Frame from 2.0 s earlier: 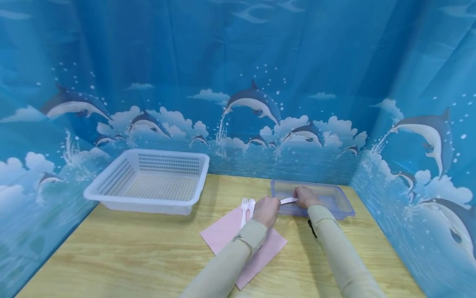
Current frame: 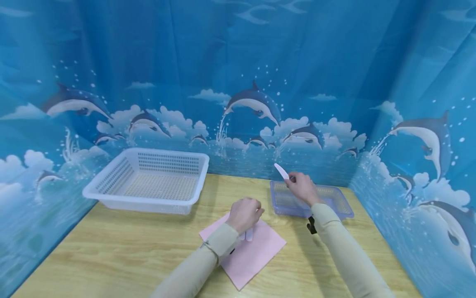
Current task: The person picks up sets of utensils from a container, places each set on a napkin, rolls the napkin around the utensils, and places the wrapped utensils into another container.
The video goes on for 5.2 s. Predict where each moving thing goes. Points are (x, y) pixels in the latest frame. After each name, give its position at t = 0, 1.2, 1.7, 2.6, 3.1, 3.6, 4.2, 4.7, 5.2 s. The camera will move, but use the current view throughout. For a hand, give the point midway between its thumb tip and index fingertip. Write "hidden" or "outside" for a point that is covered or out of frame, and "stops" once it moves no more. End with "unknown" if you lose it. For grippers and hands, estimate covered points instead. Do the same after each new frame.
white plastic knife: (285, 175) (252, 195) (240, 210) (237, 217) (236, 219) (236, 223) (236, 221) (240, 212) (240, 212)
left hand: (261, 213) (229, 225) (223, 234) (223, 229) (224, 228) (220, 235) (220, 236) (224, 239) (225, 256)
right hand: (285, 180) (251, 189) (238, 200) (233, 207) (232, 211) (228, 219) (233, 214) (247, 217) (249, 237)

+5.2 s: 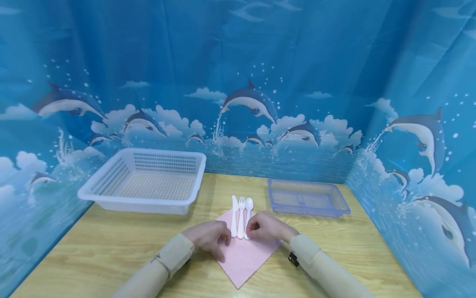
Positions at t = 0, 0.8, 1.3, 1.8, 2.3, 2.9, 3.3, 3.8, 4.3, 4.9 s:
pink napkin: (240, 247) (241, 246) (240, 236) (242, 227) (241, 226) (241, 226) (241, 226) (242, 226) (249, 229) (250, 230)
left hand: (224, 255) (224, 253) (228, 240) (226, 224) (228, 219) (230, 218) (230, 217) (231, 215) (247, 228) (248, 232)
right hand: (247, 236) (253, 251) (254, 243) (254, 227) (252, 222) stops

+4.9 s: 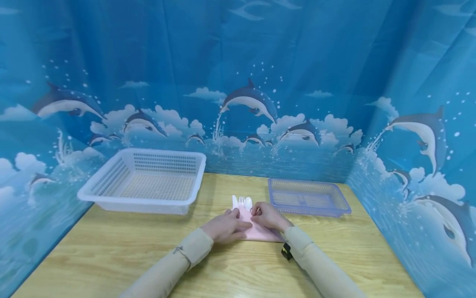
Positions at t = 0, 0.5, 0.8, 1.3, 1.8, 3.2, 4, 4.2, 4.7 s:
right hand: (252, 219) (252, 224) (251, 226) (251, 237) (250, 235) (250, 240) (250, 241) (252, 235) (250, 228)

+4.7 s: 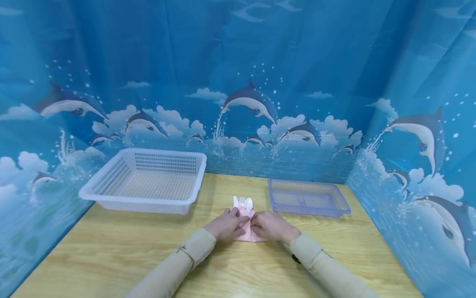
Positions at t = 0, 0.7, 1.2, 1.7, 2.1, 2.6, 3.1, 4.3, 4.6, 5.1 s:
right hand: (250, 228) (250, 232) (251, 234) (250, 235) (250, 234) (250, 234) (250, 233) (255, 242) stops

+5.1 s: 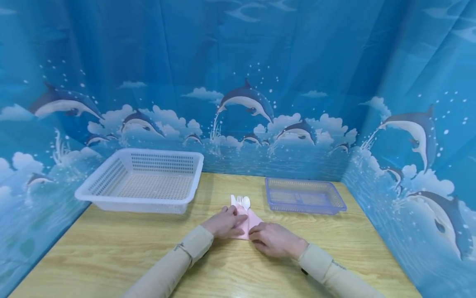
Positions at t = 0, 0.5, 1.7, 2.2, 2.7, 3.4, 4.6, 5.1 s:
left hand: (244, 226) (245, 226) (245, 226) (244, 225) (243, 225) (233, 220) (228, 231) (226, 231)
right hand: (250, 244) (253, 241) (256, 233) (244, 228) (240, 227) (240, 221) (235, 217) (234, 218)

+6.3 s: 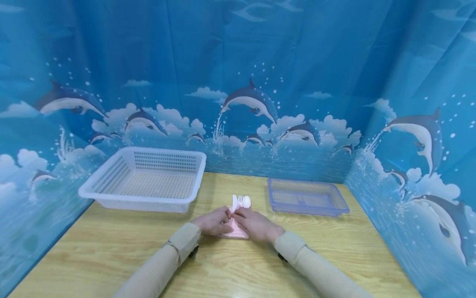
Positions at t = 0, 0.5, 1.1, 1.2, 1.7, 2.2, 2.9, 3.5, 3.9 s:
pink napkin: (237, 228) (233, 226) (233, 228) (233, 227) (234, 231) (236, 223) (229, 225) stops
right hand: (234, 219) (233, 221) (232, 221) (231, 221) (231, 221) (240, 220) (231, 229) stops

